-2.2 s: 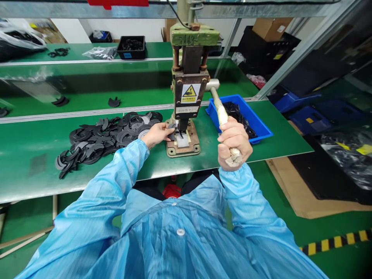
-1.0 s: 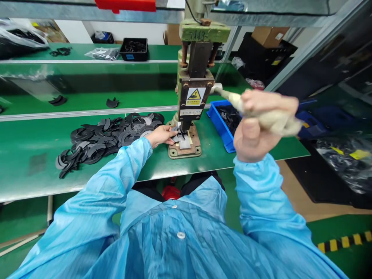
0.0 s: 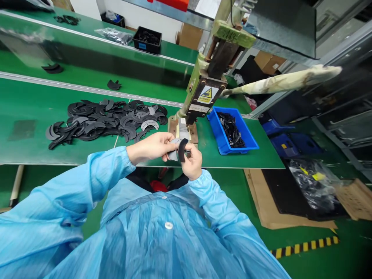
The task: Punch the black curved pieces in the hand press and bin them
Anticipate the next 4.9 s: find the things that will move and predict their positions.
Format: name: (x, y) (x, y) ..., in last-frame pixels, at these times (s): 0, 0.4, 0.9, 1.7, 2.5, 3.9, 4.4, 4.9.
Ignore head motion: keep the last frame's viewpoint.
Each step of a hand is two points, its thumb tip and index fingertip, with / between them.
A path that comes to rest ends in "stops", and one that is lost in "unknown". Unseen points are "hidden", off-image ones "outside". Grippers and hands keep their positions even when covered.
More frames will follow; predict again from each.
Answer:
black clip with curved pieces: (180, 150) (183, 150) (187, 154) (198, 146) (162, 91) stops
thin black clip: hidden hidden hidden hidden hidden (239, 131) (212, 142) (200, 149)
left hand: (186, 147)/(172, 148) (178, 144)/(169, 143) (180, 150)/(168, 156) (187, 149)/(181, 151) (152, 100)/(150, 98) unknown
right hand: (178, 152)/(178, 149) (180, 154)/(179, 152) (180, 157)/(178, 155) (185, 156)/(186, 152) (205, 149)/(203, 147) (235, 131)/(235, 132) (207, 144)/(209, 140) (201, 154)/(203, 151)

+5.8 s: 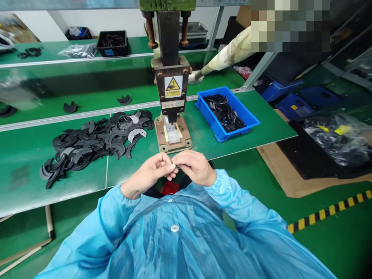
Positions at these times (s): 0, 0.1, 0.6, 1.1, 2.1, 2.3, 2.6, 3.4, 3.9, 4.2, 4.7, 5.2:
tape-wrapped press lever: (238, 48) (238, 48) (238, 48) (215, 104) (212, 109) (207, 109) (208, 109) stops
thin black clip: (176, 165) (175, 160) (170, 127) stops
black curved piece: hidden hidden hidden hidden hidden hidden (127, 133) (153, 137) (165, 131) (167, 130) (166, 127) (169, 129)
left hand: (176, 166)/(171, 168) (175, 165)/(173, 160) (168, 127)/(167, 127) (169, 130)/(171, 131) unknown

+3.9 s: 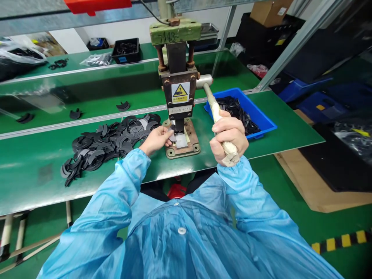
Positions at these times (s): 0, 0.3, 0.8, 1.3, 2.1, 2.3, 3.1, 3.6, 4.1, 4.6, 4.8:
tape-wrapped press lever: (218, 118) (218, 117) (218, 117) (218, 116) (215, 114) (216, 113) (215, 114) (215, 115) (215, 114) (239, 97) (260, 43)
thin black clip: (179, 133) (179, 133) (179, 133) (179, 133) (179, 133) (179, 133) (179, 133) (179, 133) (179, 133) (177, 132) (172, 138)
black curved piece: hidden hidden hidden hidden (134, 154) (138, 150) (158, 137) (170, 131) (171, 132) (170, 134) (166, 140)
left hand: (174, 130)/(168, 134) (177, 129)/(170, 133) (178, 130)/(171, 132) (179, 131)/(174, 132) (139, 156)/(135, 150) (141, 152)/(138, 149) (164, 140)/(160, 143) (174, 131)/(169, 134) (175, 131)/(168, 134) (175, 131)/(168, 135) (170, 136)/(163, 142)
right hand: (209, 142)/(213, 141) (209, 143)/(213, 141) (212, 142)/(216, 144) (212, 141)/(216, 143) (210, 141)/(216, 141) (210, 140)/(217, 140) (211, 141)/(217, 141) (212, 142)/(217, 142) (213, 141)/(219, 142) (229, 107)/(237, 82) (213, 105)/(228, 79)

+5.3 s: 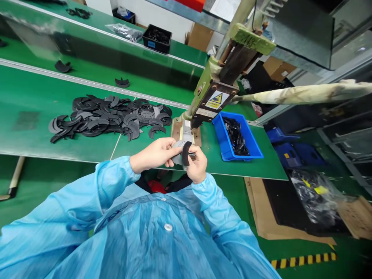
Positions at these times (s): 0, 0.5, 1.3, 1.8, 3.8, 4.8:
thin black clip: (187, 153) (185, 155) (188, 158) (190, 149) (170, 87) (170, 87)
black curved piece: (185, 153) (183, 155) (186, 158) (181, 147) (170, 87) (170, 87)
black curved piece: (178, 152) (182, 156) (189, 159) (183, 146) (170, 87) (170, 87)
left hand: (189, 148)/(175, 151) (181, 147)/(173, 146) (187, 153)/(174, 158) (182, 143)/(176, 146) (164, 137)/(162, 132) (140, 144)/(136, 134)
right hand: (185, 153)/(184, 151) (184, 157)/(182, 155) (185, 162)/(182, 159) (192, 157)/(192, 151) unknown

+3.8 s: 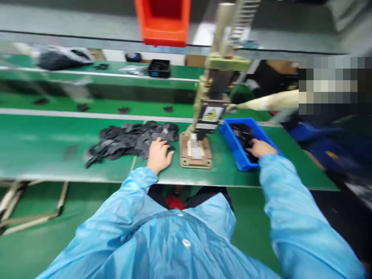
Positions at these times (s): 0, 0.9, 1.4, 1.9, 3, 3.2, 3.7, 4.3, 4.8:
tape-wrapped press lever: (282, 101) (282, 101) (282, 101) (282, 101) (249, 132) (244, 136) (236, 141) stops
thin black clip: hidden (221, 163) (193, 181) (191, 183) (195, 146) stops
black curved piece: hidden hidden hidden hidden hidden hidden (153, 146) (163, 146) (171, 150)
left hand: (171, 154)/(169, 149) (148, 163)/(144, 155) (189, 187)/(191, 181) (188, 186)/(188, 184) (190, 146)/(191, 147) (191, 147)/(192, 147) (157, 146)/(157, 144) (164, 148)/(163, 147) (173, 154)/(172, 152)

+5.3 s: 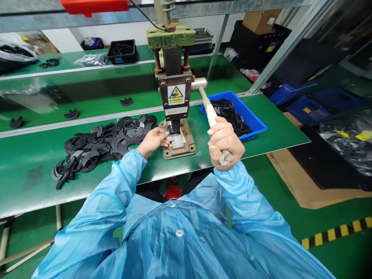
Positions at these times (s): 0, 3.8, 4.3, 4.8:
black curved piece: hidden (147, 135) (163, 132) (166, 132)
left hand: (171, 131)/(164, 134) (148, 138)/(148, 136) (169, 133)/(164, 132) (171, 132)/(165, 134)

